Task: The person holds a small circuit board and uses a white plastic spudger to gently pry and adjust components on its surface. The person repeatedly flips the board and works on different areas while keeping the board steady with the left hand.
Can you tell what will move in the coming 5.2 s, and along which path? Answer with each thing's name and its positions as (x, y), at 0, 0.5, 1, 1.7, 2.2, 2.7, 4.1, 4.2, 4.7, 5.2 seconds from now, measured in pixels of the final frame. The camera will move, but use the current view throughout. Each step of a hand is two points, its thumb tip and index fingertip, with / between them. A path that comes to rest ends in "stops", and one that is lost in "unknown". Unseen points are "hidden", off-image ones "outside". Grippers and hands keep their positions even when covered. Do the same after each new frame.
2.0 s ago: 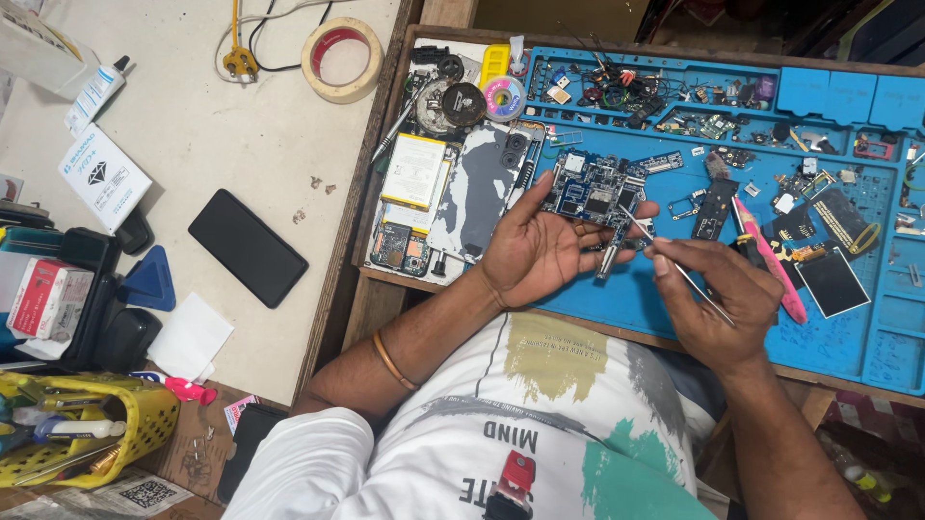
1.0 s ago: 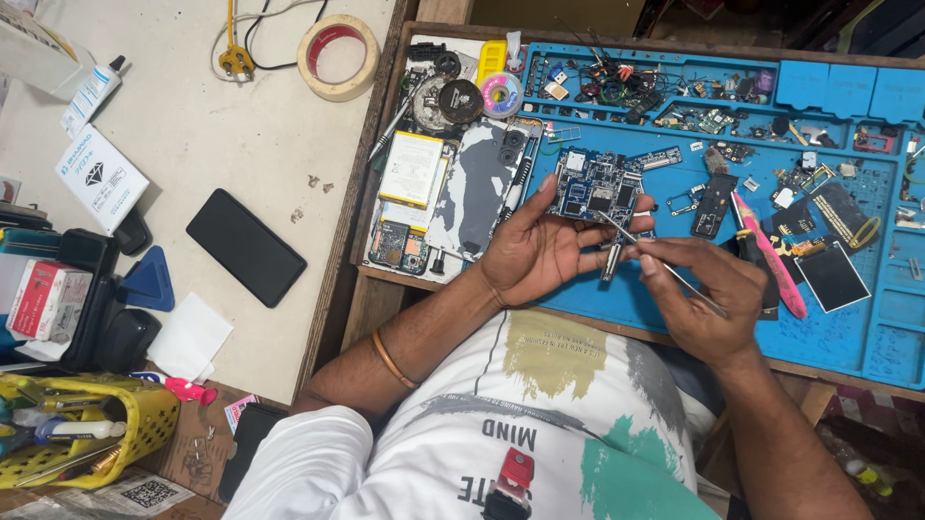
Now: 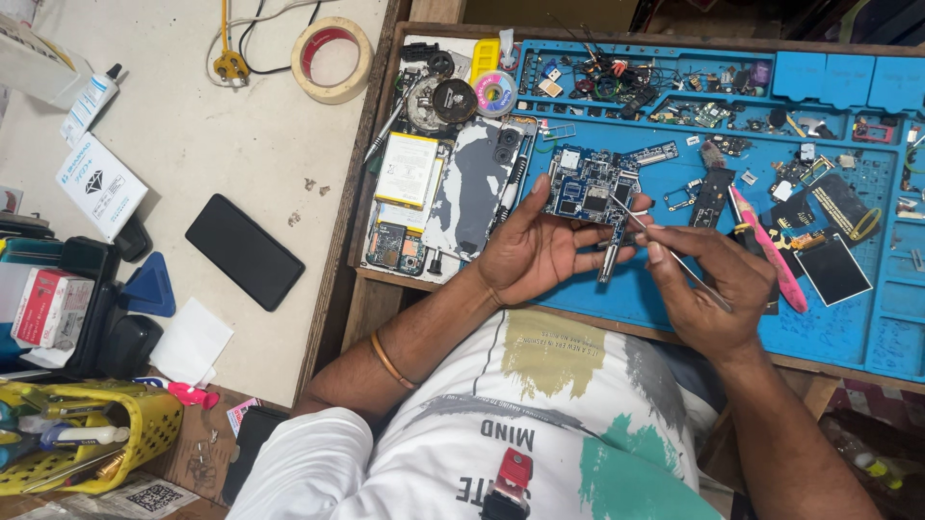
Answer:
blue circuit board with metal barrel connector: (593, 186) (598, 189) (598, 191) (597, 216) (594, 187) (593, 181) (586, 204) (589, 201) (620, 196) (610, 194)
thin silver tweezers (pry tool): (669, 251) (664, 267) (637, 291) (677, 278) (669, 275) (663, 268) (666, 282) (669, 278) (692, 270) (691, 272)
left hand: (541, 172)/(625, 181) (554, 191)/(626, 181) (561, 210)/(614, 174) (549, 178)/(618, 220) (536, 168)/(624, 183) (535, 167)/(623, 181) (561, 229)/(613, 168) (565, 223)/(608, 173) (588, 201)/(587, 132) (601, 229)/(571, 123)
right hand: (654, 245)/(654, 226) (646, 255)/(649, 240) (622, 277)/(622, 267) (651, 268)/(654, 251) (648, 263)/(652, 248) (646, 256)/(648, 242) (620, 279)/(636, 250) (624, 272)/(642, 249) (645, 256)/(666, 248) (643, 258)/(664, 248)

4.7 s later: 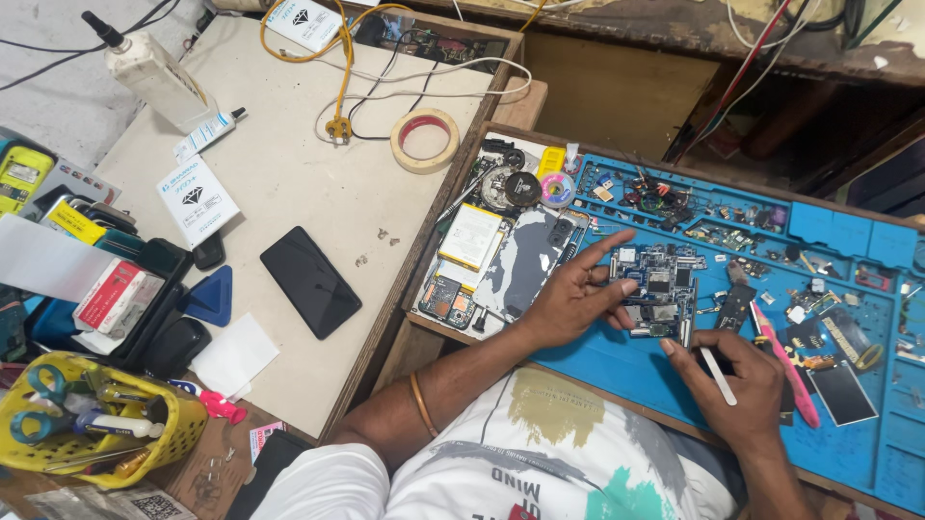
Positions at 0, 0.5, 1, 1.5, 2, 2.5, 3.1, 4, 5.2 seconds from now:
thin silver tweezers (pry tool): (714, 368) (713, 370) (709, 372) (716, 375) (723, 372) (711, 358) (710, 349) (709, 354) (718, 355)
left hand: (627, 290)/(630, 234) (636, 316)/(618, 225) (633, 313)/(607, 221) (634, 319)/(624, 247) (627, 301)/(628, 244) (621, 286)/(627, 235) (627, 299)/(629, 248) (628, 302)/(635, 259) (614, 279)/(641, 254)
right hand: (671, 348)/(691, 345) (669, 349)/(689, 344) (664, 354)/(683, 347) (673, 352)/(686, 346) (688, 344)/(691, 344) (686, 348)/(674, 345) (675, 345)/(690, 331) (683, 338)/(695, 323) (692, 340)/(701, 326)

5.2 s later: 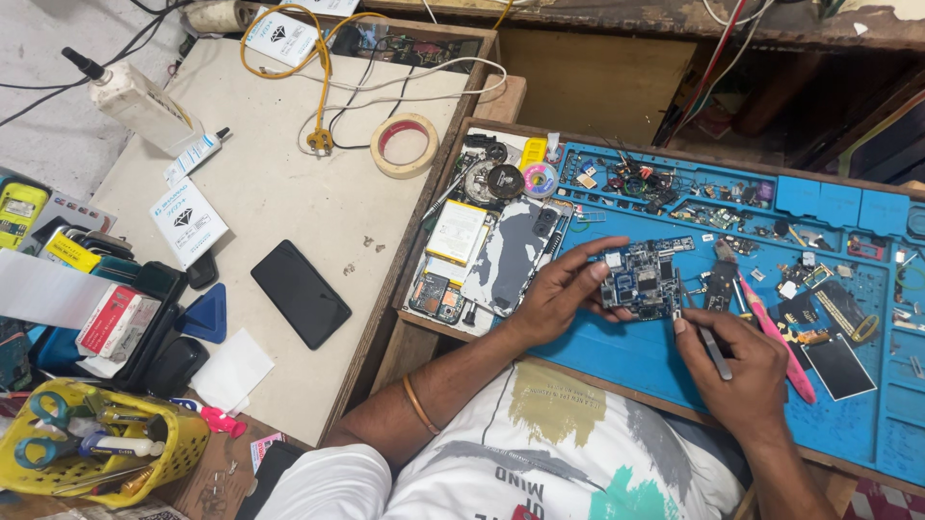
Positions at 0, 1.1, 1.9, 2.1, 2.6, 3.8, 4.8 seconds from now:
blue circuit board with metal barrel connector: (640, 280) (657, 313) (654, 318) (657, 315) (655, 313) (638, 280) (631, 290)
thin silver tweezers (pry tool): (708, 339) (726, 325) (727, 335) (732, 334) (728, 332) (699, 338) (687, 348)
left hand: (598, 268)/(625, 242) (619, 297)/(641, 277) (619, 300)/(639, 279) (612, 286)/(635, 277) (613, 295)/(630, 294) (594, 267)/(601, 277) (606, 310)/(629, 240)
right hand: (681, 325)/(690, 311) (700, 317)/(705, 303) (699, 325)/(699, 314) (703, 322)/(704, 313) (701, 322)/(703, 311) (662, 332)/(678, 315) (659, 337)/(656, 322)

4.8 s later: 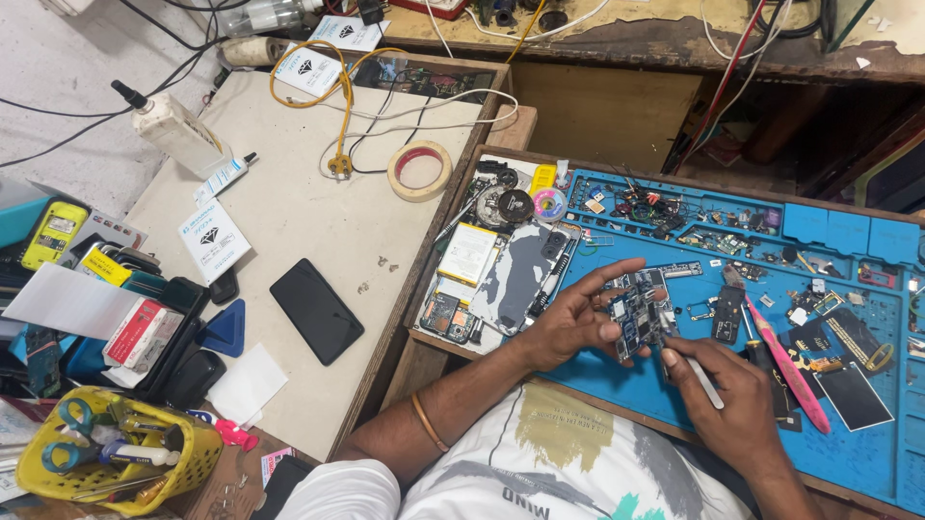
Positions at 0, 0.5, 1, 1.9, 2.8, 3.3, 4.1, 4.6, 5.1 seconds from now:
blue circuit board with metal barrel connector: (640, 312) (600, 282) (596, 282) (603, 289) (574, 266) stops
thin silver tweezers (pry tool): (698, 371) (706, 365) (680, 378) (673, 374) (677, 379) (670, 379) (655, 385) (661, 388) (663, 383)
left hand: (615, 330)/(638, 263) (568, 278)/(606, 237) (573, 278)/(599, 234) (583, 290)/(608, 238) (535, 240)/(610, 240) (532, 240)/(607, 237) (534, 239)/(610, 241) (538, 244)/(614, 246) (539, 243)/(616, 246)
right hand: (670, 359)/(667, 344) (702, 365)/(698, 332) (668, 370)/(659, 347) (666, 374)/(661, 348) (661, 369)/(648, 347) (656, 370)/(642, 347) (645, 384)/(626, 365) (650, 384)/(632, 365) (651, 376)/(635, 357)

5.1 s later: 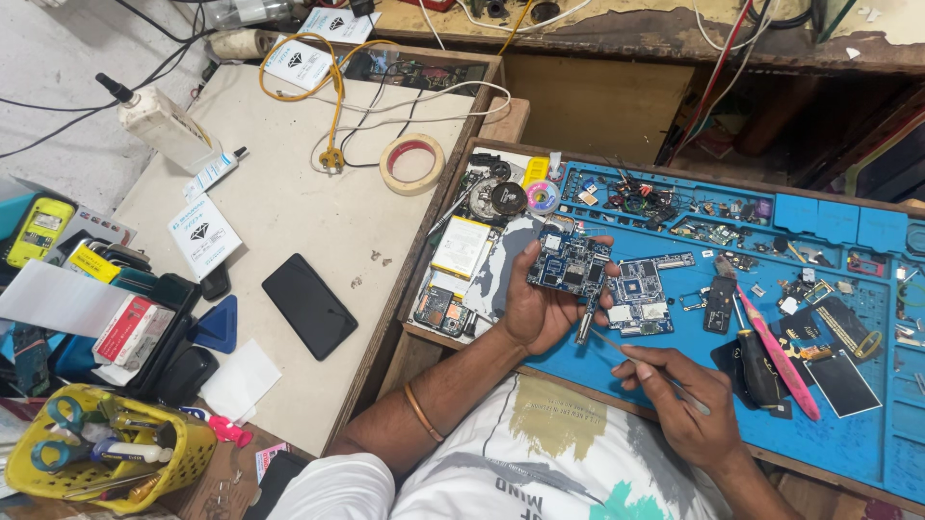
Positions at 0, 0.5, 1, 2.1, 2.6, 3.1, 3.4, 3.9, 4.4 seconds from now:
blue circuit board with metal barrel connector: (571, 264) (569, 264) (571, 265) (558, 255) (565, 261) (558, 258) (556, 258) (571, 267) (618, 309)
thin silver tweezers (pry tool): (655, 374) (659, 371) (659, 372) (659, 363) (648, 362) (637, 358) (639, 363) (633, 387) (696, 365)
left hand: (531, 237)/(608, 239) (529, 237)/(604, 239) (533, 239)/(607, 239) (514, 237)/(589, 227) (521, 241)/(598, 234) (513, 238)/(587, 227) (512, 238)/(584, 225) (531, 240)/(595, 234) (585, 280)/(642, 288)
right hand: (642, 368)/(627, 349) (646, 365)/(631, 347) (645, 368)/(630, 347) (646, 361)/(632, 334) (641, 362)/(626, 332) (632, 363)/(621, 330) (631, 364)/(620, 331) (628, 384)/(610, 361) (683, 359)/(671, 336)

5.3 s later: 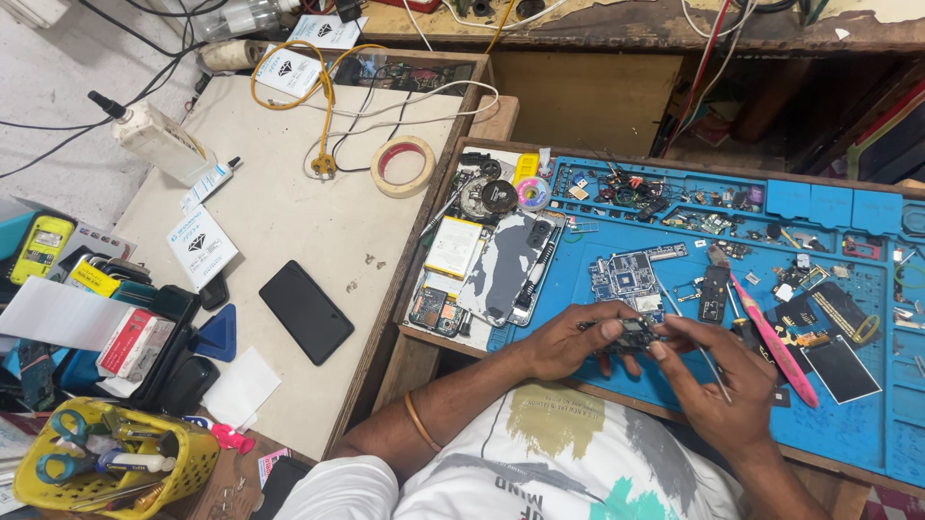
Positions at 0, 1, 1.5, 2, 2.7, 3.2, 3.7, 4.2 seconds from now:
blue circuit board with metal barrel connector: (630, 332) (649, 309) (623, 298) (608, 290) (614, 301) (608, 295) (606, 294) (610, 304)
thin silver tweezers (pry tool): (698, 341) (716, 349) (687, 359) (683, 330) (663, 335) (665, 330) stops
left hand: (615, 323)/(644, 331) (618, 317)/(627, 305) (613, 313)/(621, 298) (605, 299)/(614, 262) (613, 310)/(629, 279) (603, 295)/(619, 270) (602, 284)/(619, 268) (608, 296)/(627, 283)
right hand: (658, 350)/(673, 316) (684, 329)/(677, 320) (660, 341)/(645, 329) (678, 337)/(677, 304) (654, 342)/(651, 317) stops

